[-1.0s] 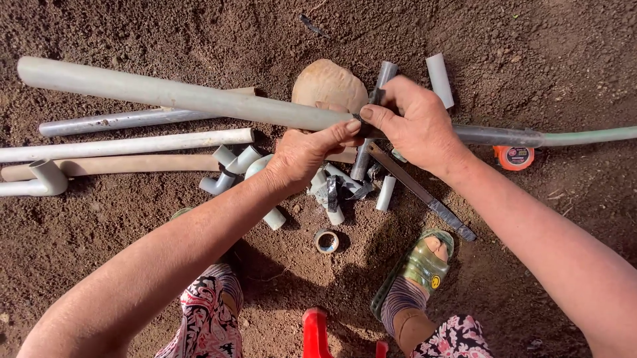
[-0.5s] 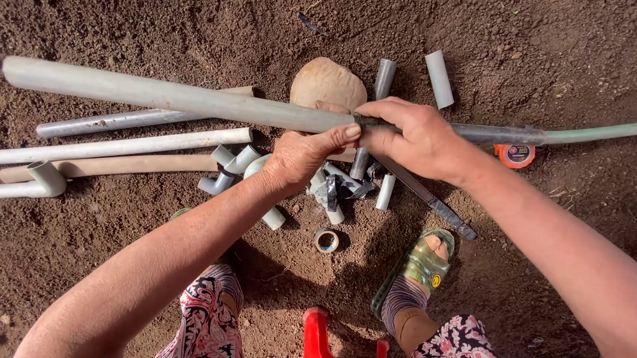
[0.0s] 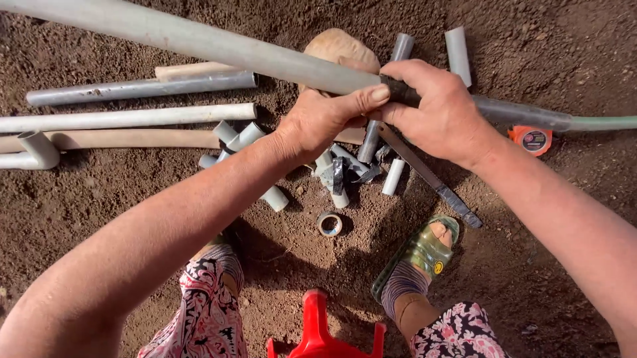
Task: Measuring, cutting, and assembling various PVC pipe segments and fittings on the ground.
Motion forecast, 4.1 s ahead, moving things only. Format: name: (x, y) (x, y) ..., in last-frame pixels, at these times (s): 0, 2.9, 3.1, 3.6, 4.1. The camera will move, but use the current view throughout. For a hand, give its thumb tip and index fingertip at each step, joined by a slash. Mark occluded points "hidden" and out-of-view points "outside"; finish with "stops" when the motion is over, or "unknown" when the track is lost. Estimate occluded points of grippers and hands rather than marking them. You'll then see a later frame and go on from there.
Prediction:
black rubber wrapping strip: (396, 89) (390, 96) (385, 99) (381, 106) (374, 110)
left hand: (382, 97)/(378, 93) (368, 120)/(376, 110) (369, 133)/(368, 130) (370, 141)/(368, 152) (360, 151)/(361, 157)
right hand: (375, 110)/(376, 83) (379, 118)/(386, 79) stops

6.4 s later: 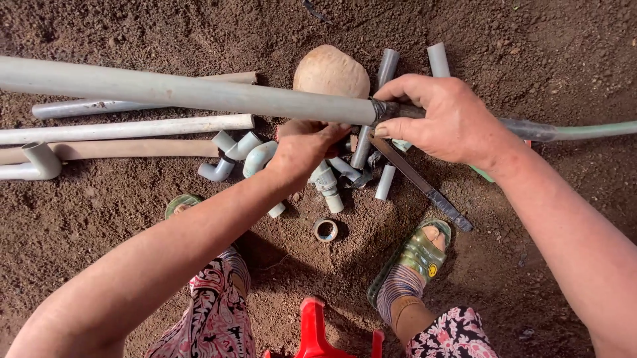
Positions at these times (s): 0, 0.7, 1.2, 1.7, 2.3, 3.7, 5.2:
long joined grey and green pipe assembly: (413, 116) (415, 121) (412, 119) (409, 124) (411, 131) stops
black rubber wrapping strip: (381, 111) (379, 118) (375, 115) (370, 127) (374, 119) (368, 127) (370, 131)
left hand: (346, 127)/(340, 124) (325, 107)/(347, 100) (362, 160)/(364, 149) (365, 165)/(362, 188) (387, 120)/(378, 145) (392, 134)/(373, 160) (383, 139)/(362, 122)
right hand: (383, 135)/(375, 104) (383, 139)/(370, 107) (381, 134)/(371, 104) (382, 137)/(373, 109) (391, 139)/(369, 126) (376, 120)/(369, 126) (371, 105)/(375, 137)

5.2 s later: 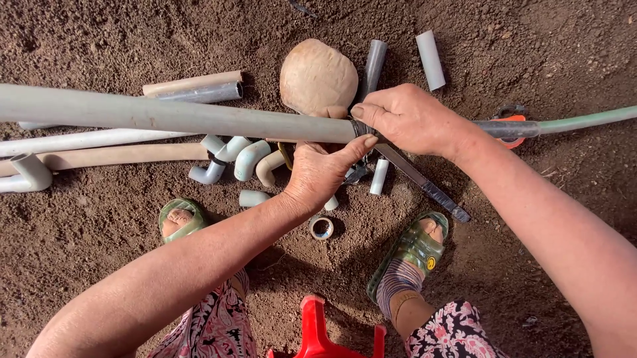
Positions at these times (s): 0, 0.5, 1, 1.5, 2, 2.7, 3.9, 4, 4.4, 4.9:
long joined grey and green pipe assembly: (400, 130) (401, 124) (390, 119) (385, 105) (381, 90) (399, 99) (386, 97) stops
black rubber wrapping strip: (361, 127) (363, 120) (350, 117) (344, 101) (338, 87) (353, 93) (339, 93) stops
long dark grey pipe: (189, 95) (189, 95) (189, 95) (189, 95) (189, 95) (189, 95) (189, 95) (189, 95) (128, 110) (142, 127)
short green pipe: hidden hidden (459, 143) (459, 143) (459, 143) (459, 143) (381, 173) (384, 182) (389, 167) (388, 167)
left hand: (374, 136)/(352, 119) (376, 137)/(360, 121) (377, 122)/(355, 138) (364, 107)/(351, 116) (322, 152)/(316, 152) (260, 134)/(260, 116) (243, 157)/(238, 150) (214, 141)/(214, 137) (147, 107)/(147, 101) (155, 120)/(149, 115)
right hand: (360, 102)/(366, 134) (381, 101)/(369, 115) (358, 129)/(348, 103) (359, 111)/(347, 90) (345, 114)/(347, 70) (497, 126)/(509, 116) (398, 170)/(401, 149) (403, 167)/(405, 148) (411, 169)/(411, 152) (413, 171)/(412, 154)

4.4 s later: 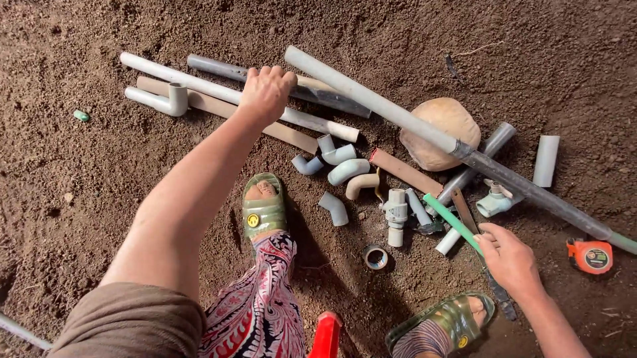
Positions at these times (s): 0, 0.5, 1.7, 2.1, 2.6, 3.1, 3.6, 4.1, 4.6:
long joined grey and green pipe assembly: (500, 173) (500, 173) (500, 173) (500, 173) (500, 173) (460, 179) (582, 228) (610, 191) (605, 188)
black rubber wrapping strip: (462, 151) (462, 151) (462, 151) (462, 151) (462, 151) (415, 158) (530, 214) (559, 177) (557, 176)
long dark grey pipe: (281, 87) (272, 103) (250, 88) stops
left hand: (282, 89)/(284, 84) (283, 102)/(279, 96) (273, 121)/(283, 106) (275, 121)/(284, 111) (304, 86)/(308, 39) (271, 99)/(268, 108) (380, 174)/(387, 155) (412, 166)/(422, 141) (382, 170)/(392, 134)
right hand: (481, 242)/(485, 227) (483, 245)/(486, 229) (467, 248)/(472, 231) (465, 247)/(470, 232) (567, 224)/(536, 226) (567, 213)/(547, 217) outside (597, 212)/(617, 219) (484, 242)/(484, 239)

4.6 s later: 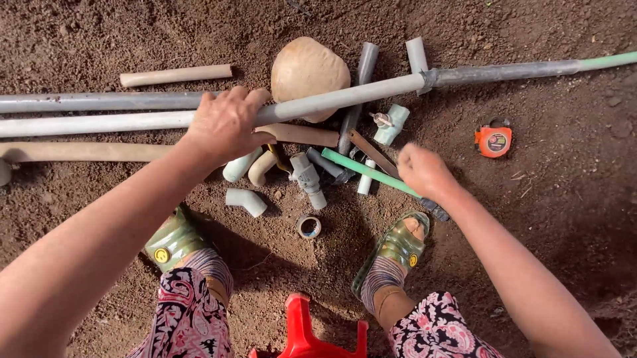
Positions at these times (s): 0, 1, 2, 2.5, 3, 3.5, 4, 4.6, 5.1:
long joined grey and green pipe assembly: (470, 75) (468, 73) (485, 73) stops
hacksaw blade with taped handle: (392, 171) (408, 166) (383, 131) (374, 138) (411, 96) hidden hidden hidden outside
short brown pipe with reddish end: (299, 134) (299, 134) (299, 134) (293, 137) (248, 156) (210, 181) (261, 158) (400, 227) (316, 202)
left hand: (270, 141)/(263, 99) (260, 134)/(251, 111) (233, 134)/(229, 120) (276, 139)/(278, 128) (256, 165)/(249, 136) (237, 165)/(240, 136) (317, 153)/(294, 70) (415, 210)/(376, 173) (356, 191)/(317, 164)
right hand: (400, 166)/(401, 163) (426, 187)/(432, 180) (376, 151)/(381, 147) (372, 157)/(376, 149) (418, 138)/(436, 107) unknown

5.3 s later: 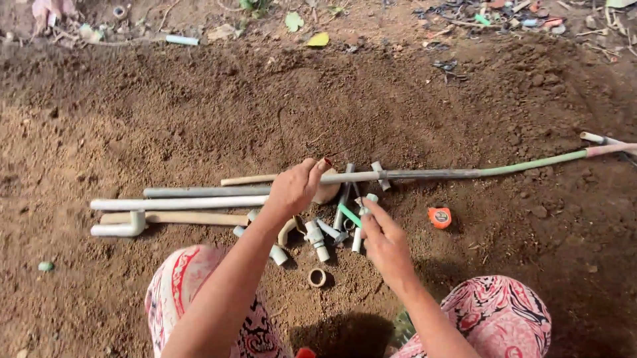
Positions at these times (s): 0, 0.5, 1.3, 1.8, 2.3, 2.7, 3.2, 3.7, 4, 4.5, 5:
hacksaw blade with taped handle: (358, 199) (345, 200) (338, 196) (342, 194) (340, 194) (337, 200) (340, 188) (343, 190) (341, 200) (346, 192) (347, 193)
short brown pipe with reddish end: (311, 174) (298, 181) (300, 187) (304, 187) (302, 190) (300, 193) (303, 187) (305, 186) (298, 187) (307, 189) (307, 187)
left hand: (325, 165)/(317, 178) (321, 159)/(315, 173) (323, 170)/(316, 179) (331, 172)/(323, 182) (328, 171)/(323, 189) (329, 170)/(316, 187) (327, 172)/(318, 186) (332, 175)/(320, 187) (322, 179)/(315, 169) (325, 181)/(329, 172) (333, 176)/(324, 187)
right hand: (366, 216)/(363, 200) (355, 227)/(350, 209) (345, 216)/(342, 200) (347, 213)/(343, 198) (345, 224)/(344, 202) (342, 216)/(342, 204) (343, 207)/(343, 195) (349, 209)/(347, 197) (347, 216)/(345, 201) (353, 210)/(351, 197) (354, 212)/(351, 197)

